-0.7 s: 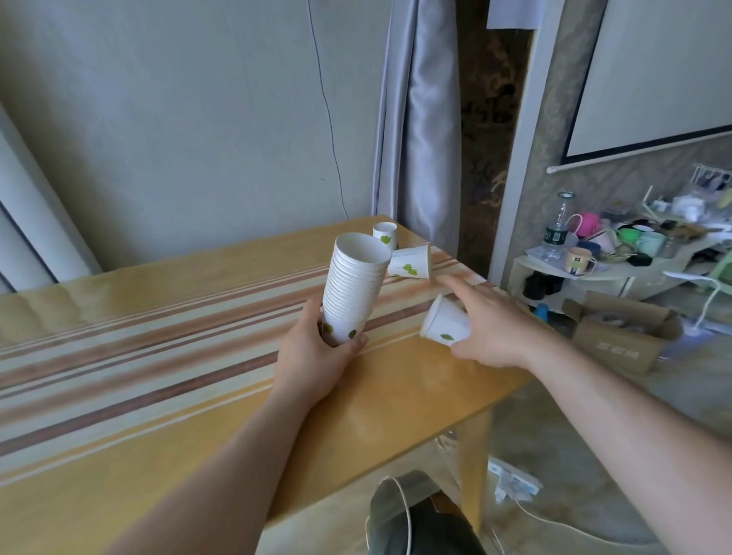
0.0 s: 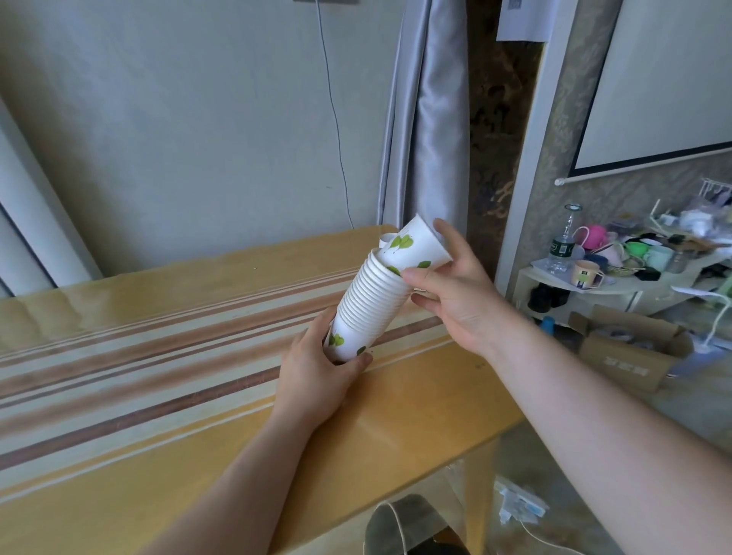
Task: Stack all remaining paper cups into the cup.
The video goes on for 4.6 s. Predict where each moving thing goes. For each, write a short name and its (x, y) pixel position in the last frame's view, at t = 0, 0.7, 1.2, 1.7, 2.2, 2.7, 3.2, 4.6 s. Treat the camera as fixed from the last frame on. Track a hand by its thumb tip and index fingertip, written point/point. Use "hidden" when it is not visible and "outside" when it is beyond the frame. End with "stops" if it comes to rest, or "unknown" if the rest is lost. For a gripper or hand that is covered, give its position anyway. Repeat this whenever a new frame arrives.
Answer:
stack of white paper cups: (365, 307) (362, 300) (366, 309) (368, 311) (330, 288) (335, 289) (343, 293) (214, 286)
white paper cup with green leaves: (419, 278) (419, 278) (447, 260) (420, 270) hidden hidden hidden hidden
white paper cup with green leaves: (388, 241) (388, 241) (388, 241) (388, 241) (388, 241) (394, 254) (414, 209) hidden
left hand: (367, 356)/(348, 313) (354, 347)/(333, 305) (345, 353)/(331, 304) (347, 352)/(328, 304) (345, 338)/(318, 312) (346, 337)/(321, 317) (347, 340)/(318, 309) (238, 346)/(222, 325)
right hand: (401, 279)/(427, 224) (416, 297)/(419, 265) (454, 257)/(448, 248) (434, 255)/(416, 250) (392, 282)/(415, 234) (395, 276)/(405, 246) (420, 198)/(429, 199) (206, 339)/(224, 288)

